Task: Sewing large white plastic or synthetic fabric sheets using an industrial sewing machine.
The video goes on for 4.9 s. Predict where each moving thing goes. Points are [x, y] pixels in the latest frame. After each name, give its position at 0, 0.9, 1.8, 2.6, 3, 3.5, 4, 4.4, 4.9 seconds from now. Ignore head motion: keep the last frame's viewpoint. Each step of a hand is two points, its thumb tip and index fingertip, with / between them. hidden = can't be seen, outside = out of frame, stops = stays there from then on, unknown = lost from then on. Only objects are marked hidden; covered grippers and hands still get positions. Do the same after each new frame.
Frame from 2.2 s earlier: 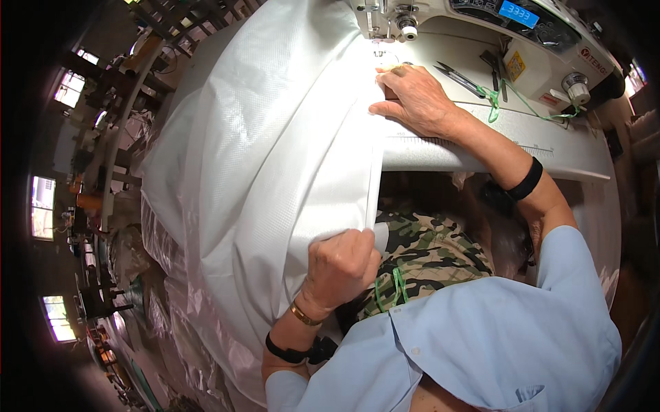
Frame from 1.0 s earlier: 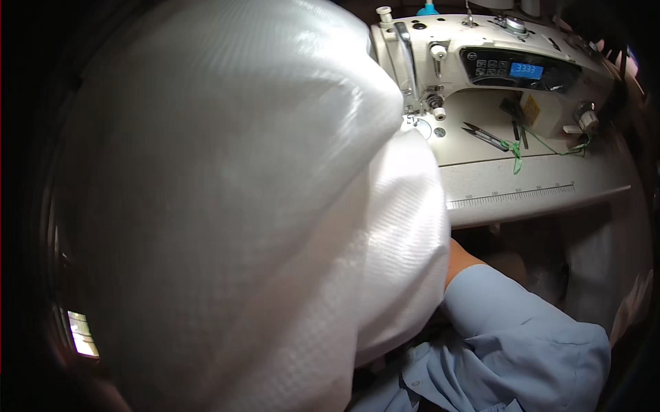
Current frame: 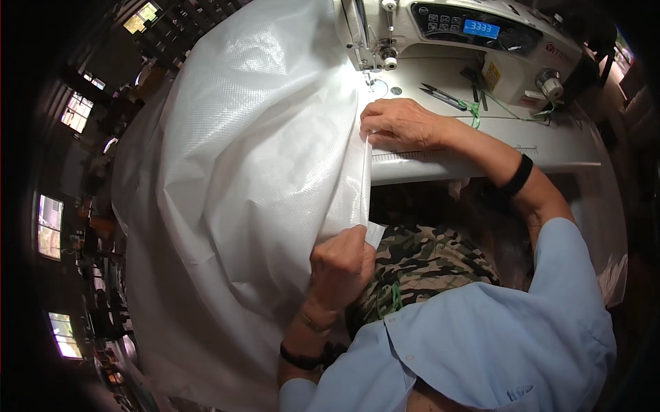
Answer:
large white woven plastic sheet: [253, 191] [264, 160] [246, 194] [245, 205] [238, 210] [246, 212] [245, 209] [247, 208] [253, 223]
left hand: [362, 242]/[364, 234] [383, 209]/[376, 213] [382, 165]/[367, 136] [320, 247]/[323, 245] [271, 287]/[283, 268] [248, 278]/[260, 262] [239, 275]/[249, 257] [239, 277]/[251, 266] [340, 248]/[334, 241]
right hand: [371, 141]/[371, 134] [368, 144]/[374, 117] [381, 115]/[381, 107] [367, 116]/[378, 127] [364, 171]/[366, 174] [366, 177]/[365, 190] [382, 191]/[357, 185] [364, 166]/[342, 174] [350, 275]/[346, 281]

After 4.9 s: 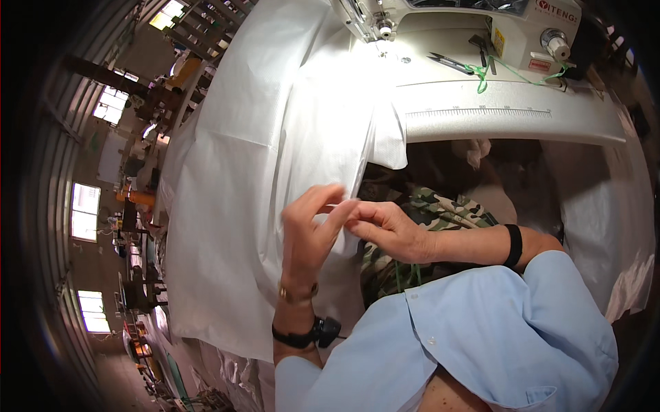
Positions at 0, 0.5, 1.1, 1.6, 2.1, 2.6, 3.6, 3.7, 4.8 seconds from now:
large white woven plastic sheet: [266, 173] [269, 182] [264, 180] [266, 185] [269, 160] [268, 196] [291, 213] stops
left hand: [344, 200]/[340, 194] [361, 175]/[362, 169] [382, 171]/[390, 149] [364, 140]/[363, 155] [368, 156]/[364, 161] [372, 173]/[370, 176] [367, 176]/[392, 167] [368, 176]/[393, 168] [372, 177]/[394, 180]
right hand: [350, 225]/[350, 232] [396, 178]/[413, 181] [388, 149]/[390, 142] [389, 161]/[378, 154] [345, 196]/[342, 192] [384, 160]/[375, 153] [395, 165]/[385, 159] [395, 165]/[385, 158] [390, 166]/[383, 161]

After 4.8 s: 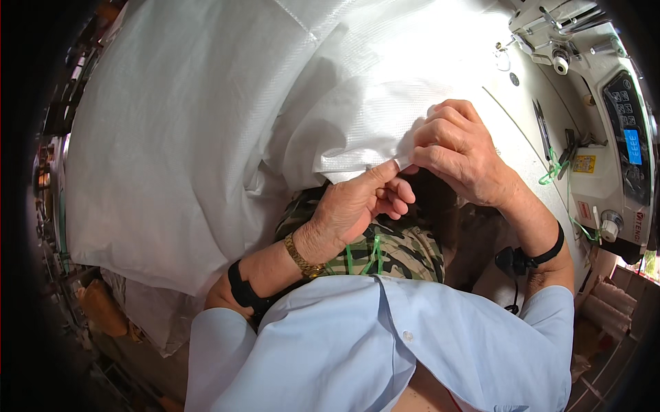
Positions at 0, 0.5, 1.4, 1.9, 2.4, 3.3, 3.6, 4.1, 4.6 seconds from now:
large white woven plastic sheet: [253, 122] [251, 122] [247, 125] [247, 120] [240, 113] [250, 88] [251, 74] [268, 61] [299, 31]
left hand: [388, 156]/[406, 177] [381, 150]/[379, 201] [402, 168]/[404, 196] [394, 165]/[415, 189] [408, 171]/[432, 150] [405, 176]/[407, 170] [404, 156]/[412, 161] [409, 165]/[426, 166] [425, 145]/[432, 150]
right hand: [421, 166]/[420, 156] [424, 171]/[430, 168] [418, 173]/[419, 165] [419, 175]/[418, 161] [422, 168]/[428, 160] [456, 109]/[458, 107] [450, 108]/[461, 108] [461, 84]/[483, 71] [467, 87]/[484, 78]

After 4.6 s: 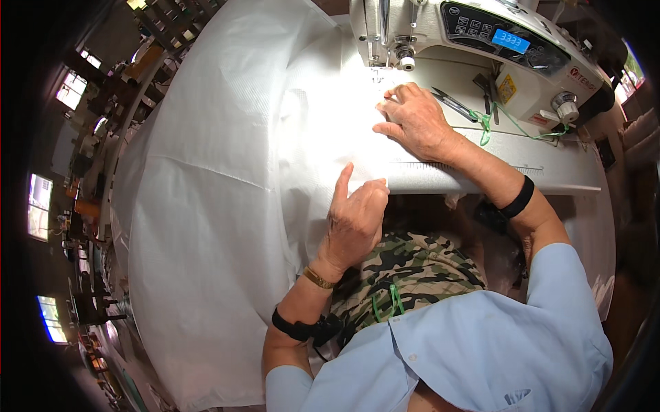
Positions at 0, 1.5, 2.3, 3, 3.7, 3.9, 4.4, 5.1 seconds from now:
large white woven plastic sheet: [247, 185] [249, 173] [246, 148] [240, 146] [235, 151] [223, 155] [222, 174] [216, 179]
thread snips with green cord: [455, 105] [455, 105] [455, 105] [455, 105] [455, 105] [463, 112] [439, 104] [414, 95]
left hand: [376, 200]/[381, 201] [379, 159]/[377, 153] [375, 136]/[375, 133] [372, 118]/[369, 118] [367, 126]/[367, 123] [363, 113]/[363, 113] [339, 91]/[336, 92] [320, 133]/[320, 129]
right hand: [377, 131]/[385, 111] [384, 113]/[378, 111] [385, 121]/[380, 111] [390, 79]/[389, 79] [389, 79]/[393, 85] [402, 93]/[412, 87] [433, 115]/[447, 106] [408, 108]/[415, 98]

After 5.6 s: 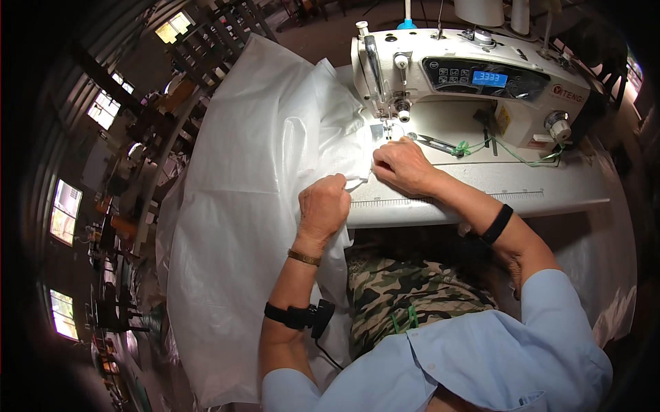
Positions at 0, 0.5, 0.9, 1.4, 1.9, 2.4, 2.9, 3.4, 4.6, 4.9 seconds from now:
large white woven plastic sheet: [253, 211] [265, 211] [273, 221] [274, 226] [277, 223] [269, 233] [276, 235] [278, 229] stops
white sewing thread: hidden hidden hidden hidden hidden [393, 213] [427, 257] [517, 178] hidden hidden
left hand: [341, 189]/[340, 187] [309, 225]/[307, 224] [308, 278]/[305, 276] [313, 329]/[310, 329] [297, 271]/[300, 258] [344, 151]/[344, 137] [368, 165]/[363, 149] [377, 169]/[369, 155] [382, 166]/[377, 148] [381, 168]/[375, 149]
right hand: [379, 165]/[387, 162] [385, 204]/[393, 205] [404, 214]/[409, 223] [412, 159]/[414, 170] [353, 160]/[366, 169] [382, 255]/[399, 258] [436, 235]/[451, 236] [594, 192]/[574, 215] [584, 214]/[578, 202] [625, 117]/[618, 100]

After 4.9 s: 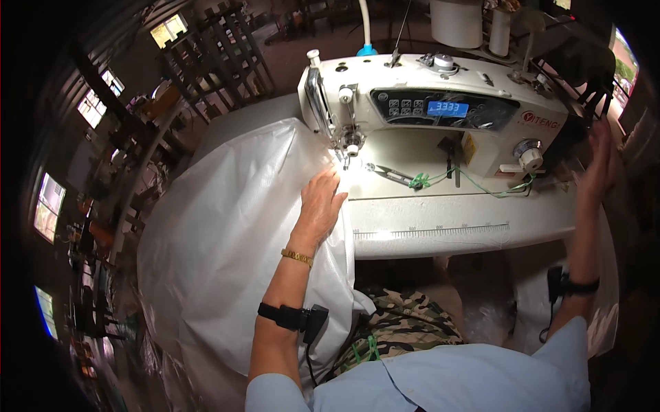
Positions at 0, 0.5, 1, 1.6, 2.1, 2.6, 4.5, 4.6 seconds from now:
right hand: [606, 139]/[599, 122] [581, 109]/[579, 90] [595, 112]/[590, 100] [591, 108]/[580, 95] [498, 156]/[489, 149] [353, 187]/[357, 186] [525, 344]/[507, 227] [524, 340]/[507, 227]

